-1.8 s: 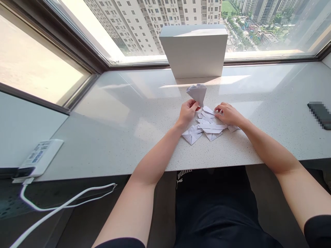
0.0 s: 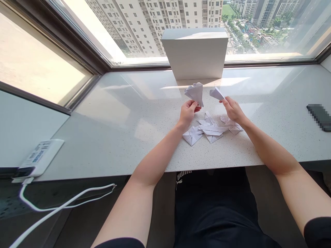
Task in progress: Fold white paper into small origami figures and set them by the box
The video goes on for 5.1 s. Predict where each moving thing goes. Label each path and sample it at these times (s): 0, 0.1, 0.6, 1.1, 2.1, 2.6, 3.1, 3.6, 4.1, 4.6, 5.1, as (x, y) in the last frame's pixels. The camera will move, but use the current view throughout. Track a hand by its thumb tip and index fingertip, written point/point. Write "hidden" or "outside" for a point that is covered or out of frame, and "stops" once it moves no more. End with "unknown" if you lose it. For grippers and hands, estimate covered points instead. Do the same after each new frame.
bunch of white origami cones: (195, 93) (197, 93) (202, 94) (208, 100) (211, 105) (211, 105) (211, 106) (211, 105) (210, 100) (210, 98) (220, 84)
white origami cone: (216, 94) (214, 95) (206, 103) hidden hidden hidden hidden hidden hidden hidden hidden
left hand: (199, 99)/(198, 104) (201, 100)/(200, 104) (209, 104)/(206, 107) (213, 111)/(212, 110) (209, 113)/(211, 112) (208, 113)/(210, 113) (207, 112)/(209, 113) (208, 112)/(210, 113) (210, 106)/(210, 110) (210, 106)/(208, 110) (204, 106)/(203, 110)
right hand: (221, 97)/(219, 104) (220, 96)/(216, 106) (210, 107)/(215, 107) (208, 108)/(215, 108) (212, 111)/(214, 114) (214, 109)/(212, 111) (213, 109)/(211, 111) (213, 111)/(211, 113) (210, 108)/(211, 110) (211, 109)/(216, 106) (222, 93)/(226, 86)

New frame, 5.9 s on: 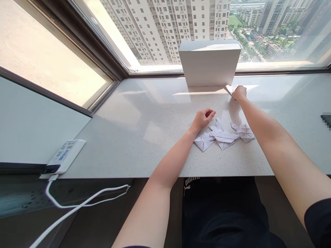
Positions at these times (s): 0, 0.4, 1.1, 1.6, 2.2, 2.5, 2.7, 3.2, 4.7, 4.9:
white origami boat: (219, 125) (219, 125) (219, 125) (219, 125) (219, 125) (219, 125) (219, 125) (219, 124) (219, 114) (218, 116)
white origami boat: (224, 137) (224, 137) (224, 137) (224, 137) (224, 137) (224, 137) (224, 137) (226, 136) (236, 122) (231, 119)
left hand: (215, 112)/(214, 116) (217, 111)/(214, 116) (216, 111)/(214, 116) (215, 113)/(215, 116) (217, 126)/(219, 121) (217, 126)/(219, 120) (216, 126)/(219, 118) (214, 120)/(212, 118) (210, 112)/(214, 110) (212, 113)/(216, 112)
right hand: (231, 97)/(233, 92) (230, 95)/(231, 94) (228, 96)/(234, 90) (236, 113)/(237, 113) (235, 118)/(235, 120) (231, 120)/(230, 122) (227, 129)/(229, 129) (228, 133)/(229, 129) (230, 117)/(233, 114) (228, 119)/(229, 112)

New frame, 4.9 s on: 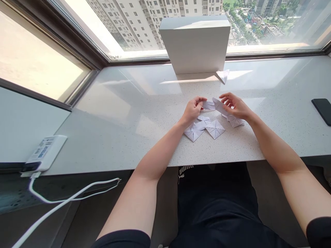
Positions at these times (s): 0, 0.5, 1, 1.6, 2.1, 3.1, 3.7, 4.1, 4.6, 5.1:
white origami boat: (200, 125) (200, 125) (201, 126) (205, 125) (208, 118) (214, 105) hidden hidden hidden hidden
white origami square: (215, 130) (215, 130) (215, 130) (222, 131) stops
left hand: (203, 102)/(207, 101) (212, 106)/(213, 105) (197, 97)/(198, 96) (197, 98)/(199, 97) (196, 97)/(199, 97) (200, 104)/(206, 100) (206, 108)/(212, 102) (207, 107)/(212, 103) (204, 106)/(209, 104) (203, 103)/(207, 103)
right hand: (218, 107)/(219, 101) (214, 109)/(214, 109) (207, 128)/(203, 124) (209, 127)/(208, 123) (215, 118)/(218, 115) (221, 105)/(217, 104) (220, 106)/(220, 105) (223, 104)/(221, 104) (224, 103)/(223, 104) (223, 101)/(221, 103)

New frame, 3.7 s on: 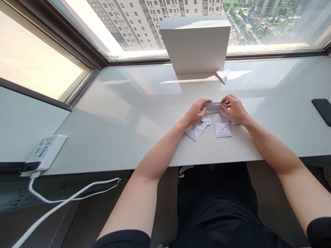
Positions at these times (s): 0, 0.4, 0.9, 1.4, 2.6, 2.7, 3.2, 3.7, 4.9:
white origami boat: (214, 107) (215, 106) (214, 104) (214, 104) (214, 105) (214, 104) (246, 80) (245, 76) (243, 77)
left hand: (206, 108)/(212, 102) (207, 107)/(212, 103) (204, 106)/(209, 104) (203, 103)/(207, 103) (201, 104)/(205, 103) (201, 104)/(205, 103) (204, 103)/(203, 100) (203, 103)/(203, 103) (202, 102)/(202, 104)
right hand: (220, 106)/(220, 105) (223, 104)/(222, 104) (224, 103)/(223, 104) (223, 101)/(221, 103) (224, 102)/(224, 101) (224, 102)/(225, 99) (255, 81)/(263, 75) (255, 76)/(260, 69) (253, 75)/(254, 72)

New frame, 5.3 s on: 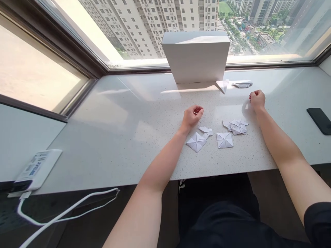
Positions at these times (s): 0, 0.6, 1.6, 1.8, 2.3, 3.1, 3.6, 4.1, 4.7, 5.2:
white origami square: (238, 127) (238, 127) (216, 118) (210, 112) (210, 111) (208, 111) (208, 111) (209, 110) (209, 111) (212, 111)
white origami square: (197, 143) (197, 143) (197, 143) (197, 143) (196, 144) (197, 150) (195, 173) (217, 116) (219, 110) (215, 110)
left hand: (204, 110)/(203, 112) (208, 116)/(208, 116) (215, 117)/(213, 117) (209, 109)/(206, 110) (207, 108)/(205, 110) (207, 108)/(205, 110) (207, 108)/(204, 110) (208, 107)/(205, 110) (209, 107)/(206, 110) (212, 109)/(210, 110)
right hand: (249, 95)/(250, 95) (236, 122)/(239, 118) (217, 115)/(220, 112) (219, 114)/(221, 110) (201, 148)/(188, 144) (202, 154)/(198, 157) (200, 178)/(199, 180) (217, 110)/(217, 113) (220, 109)/(218, 108) (217, 113)/(215, 111)

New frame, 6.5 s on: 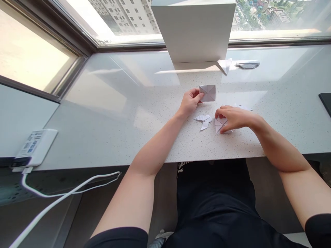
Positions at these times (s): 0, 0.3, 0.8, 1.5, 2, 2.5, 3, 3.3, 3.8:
white origami square: (207, 93) (207, 93) (208, 94) (216, 98) stops
white origami square: (222, 125) (223, 125) (223, 122) (220, 99) hidden hidden hidden hidden hidden
left hand: (207, 92)/(204, 93) (207, 92)/(204, 93) (207, 92)/(204, 94) (215, 99)/(213, 99) (215, 100)/(212, 99) (215, 103)/(211, 100) (214, 100)/(211, 99) (212, 103)/(211, 101) (210, 102)/(210, 101)
right hand: (219, 133)/(216, 121) (221, 132)/(217, 120) (217, 122)/(216, 118) (218, 92)/(224, 93) (218, 96)/(223, 93) (218, 99)/(224, 97) (218, 99)/(220, 99) (218, 101)/(220, 101) (218, 101)/(221, 103)

